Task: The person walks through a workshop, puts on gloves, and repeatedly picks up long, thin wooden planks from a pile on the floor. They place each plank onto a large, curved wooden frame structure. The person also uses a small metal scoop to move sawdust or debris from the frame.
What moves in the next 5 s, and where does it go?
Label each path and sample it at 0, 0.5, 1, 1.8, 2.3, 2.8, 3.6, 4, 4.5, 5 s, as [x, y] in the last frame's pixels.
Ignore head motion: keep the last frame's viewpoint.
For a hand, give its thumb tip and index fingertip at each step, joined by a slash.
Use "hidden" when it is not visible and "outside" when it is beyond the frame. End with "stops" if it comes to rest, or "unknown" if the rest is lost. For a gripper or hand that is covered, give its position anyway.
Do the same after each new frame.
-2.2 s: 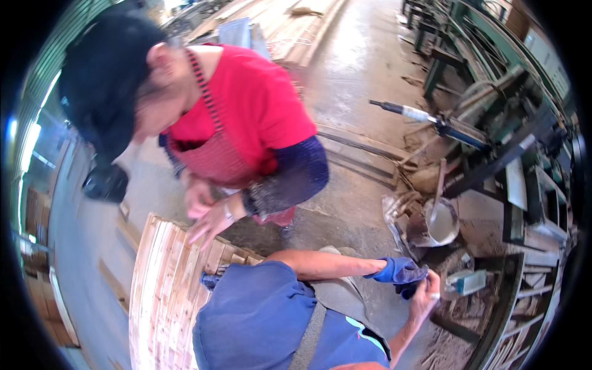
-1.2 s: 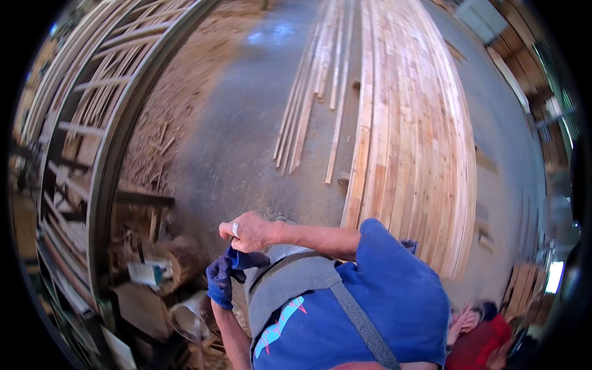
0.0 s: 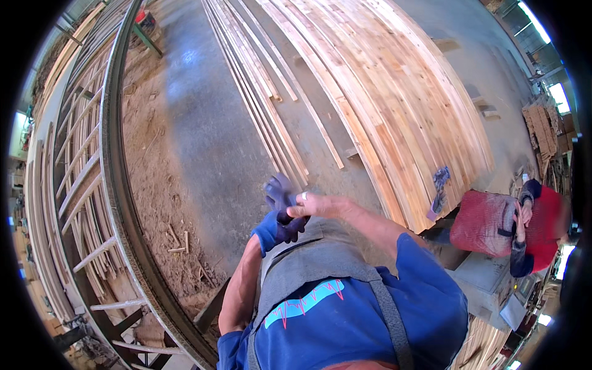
long thin wooden plank: [273, 116] [273, 116] [273, 116] [273, 116] [273, 116] [270, 119] [209, 89] [186, 107] [167, 107] [168, 84]
left hand: [305, 219]/[305, 226] [317, 155]/[319, 165] [310, 143]/[305, 145] [291, 174]/[289, 174] [264, 166]/[262, 159] [262, 161]/[260, 156] [231, 133]/[237, 140] [239, 291]/[240, 293] [164, 185]/[168, 188] [167, 253]/[165, 258]
right hand: [290, 214]/[290, 214] [313, 154]/[304, 158] [300, 169]/[295, 165] [289, 171]/[286, 170] [302, 171]/[311, 166] [297, 174]/[302, 173] [268, 195]/[262, 200] [184, 152]/[187, 158] [168, 217]/[175, 222] [168, 93]/[166, 101]

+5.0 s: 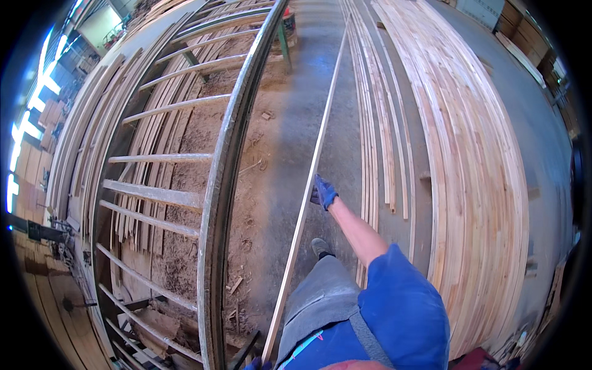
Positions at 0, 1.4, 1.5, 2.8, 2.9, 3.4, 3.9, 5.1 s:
long thin wooden plank: [316, 157] [209, 134] [190, 146] hidden hidden hidden hidden hidden
long thin wooden plank: [393, 120] [393, 120] [393, 120] [393, 120] [393, 120] [393, 120] [369, 151] [390, 124]
long thin wooden plank: [408, 148] [408, 148] [408, 148] [408, 148] [408, 148] [408, 148] [408, 148] [390, 133]
left hand: [265, 362]/[251, 354] [185, 344]/[184, 345] [176, 332]/[177, 335] [358, 194]/[357, 190] [371, 194]/[369, 189] [383, 203]/[384, 196] [403, 189]/[396, 192] [406, 203]/[411, 216]
right hand: [316, 176]/[309, 183] [195, 159]/[198, 163] [193, 158]/[193, 160] [407, 247]/[404, 249] [414, 241]/[410, 243] [405, 218]/[402, 222] [403, 206]/[400, 207] [423, 164]/[427, 160]

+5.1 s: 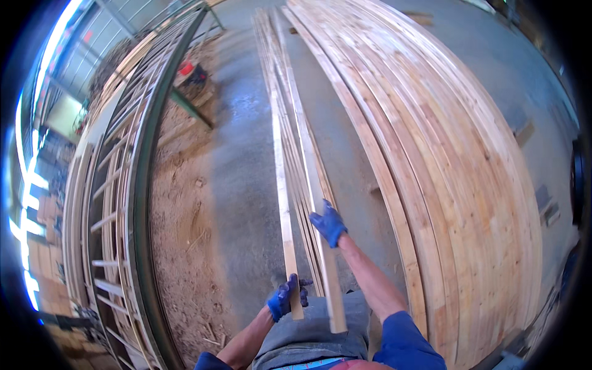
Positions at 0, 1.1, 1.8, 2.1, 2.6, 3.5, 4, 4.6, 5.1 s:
long thin wooden plank: [280, 166] [147, 172] [156, 165] [161, 167] [166, 156] [118, 200] [125, 257] [141, 306] [106, 231]
long thin wooden plank: [308, 162] [168, 168] [167, 165] [170, 165] [163, 157] [107, 206] [113, 264] [141, 308] [95, 236]
left hand: [292, 276]/[309, 286] [182, 353]/[183, 349] [169, 247]/[169, 249] [180, 338]/[175, 334] outside outside outside outside outside
right hand: [312, 216]/[324, 203] [177, 228]/[178, 231] [168, 278]/[172, 282] [196, 200]/[190, 210] [191, 217]/[184, 230] [130, 232]/[123, 245] [120, 267]/[125, 270] [123, 272]/[133, 278] [109, 281]/[120, 288]

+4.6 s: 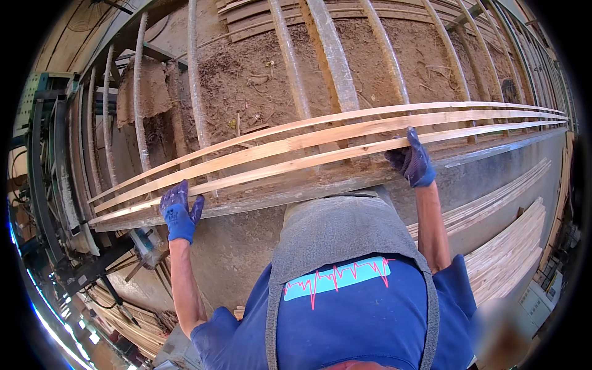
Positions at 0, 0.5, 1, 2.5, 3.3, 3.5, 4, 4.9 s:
long thin wooden plank: [338, 133] [478, 116] [488, 109] [510, 127] stops
long thin wooden plank: [342, 154] [492, 123] [492, 123] [505, 142] [500, 156] [498, 157] [487, 149] [268, 175]
left hand: [198, 199]/[185, 182] [176, 189]/[163, 181] [173, 165]/[164, 159] [241, 179]/[238, 161] [228, 182]/[223, 180] [233, 187]/[226, 179] [235, 187]/[230, 176] [245, 186]/[238, 183]
right hand: [412, 130]/[396, 139] [408, 111]/[388, 126] [397, 84]/[378, 104] [430, 134]/[426, 138] [413, 154]/[416, 149] [411, 154]/[414, 148] [417, 154]/[419, 150] [425, 148]/[422, 138]

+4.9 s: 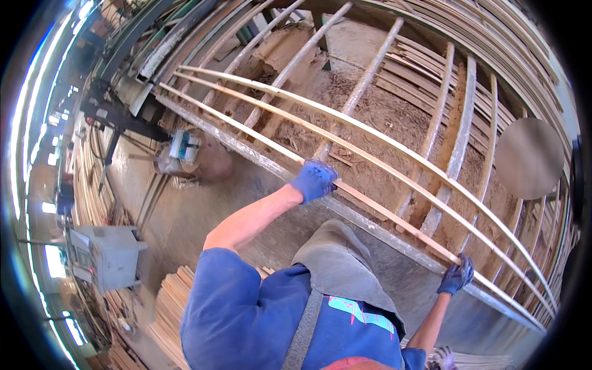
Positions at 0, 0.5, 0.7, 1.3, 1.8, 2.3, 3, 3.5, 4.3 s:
long thin wooden plank: [356, 194] [401, 216] [431, 229] [482, 286] stops
long thin wooden plank: hidden hidden hidden [359, 358] [359, 358] [359, 358] [359, 362] outside outside
left hand: [333, 186]/[330, 179] [333, 182]/[335, 173] [333, 179]/[337, 167] [314, 260]/[328, 257] [292, 316]/[299, 313] [300, 330]/[310, 328] [311, 330]/[319, 329] [331, 368]/[320, 364] [232, 302]/[227, 300]
right hand: [458, 264]/[462, 256] [372, 296]/[374, 294] [289, 303]/[292, 303] [241, 294]/[241, 291] [256, 311]/[257, 310] [297, 330]/[295, 333] [321, 335]/[319, 337] [284, 349]/[286, 346] [328, 359]/[323, 353]

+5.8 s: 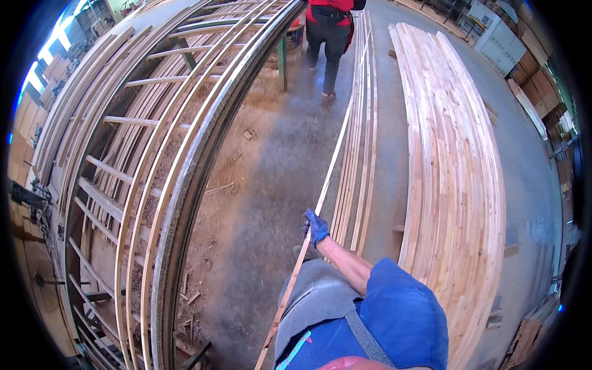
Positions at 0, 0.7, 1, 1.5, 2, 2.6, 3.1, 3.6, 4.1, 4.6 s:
long thin wooden plank: [331, 166] [307, 140] [292, 134] [246, 146] [147, 154] [123, 108] [123, 107] [106, 238] [121, 268] [120, 293]
left hand: outside [252, 361]/[244, 366] [250, 365]/[244, 363] [240, 360]/[232, 352] [220, 362]/[205, 353] [162, 334]/[154, 329] [121, 295]/[116, 291] [119, 266]/[118, 269] [115, 250]/[110, 248] [125, 274]/[123, 275]
right hand: [309, 209]/[306, 215] [323, 169]/[314, 178] [324, 174]/[317, 183] [309, 106]/[308, 114] [227, 95]/[230, 101] [182, 110]/[183, 117] [158, 107]/[161, 112] [144, 151]/[143, 149] [132, 195]/[131, 193] [136, 193]/[133, 190]

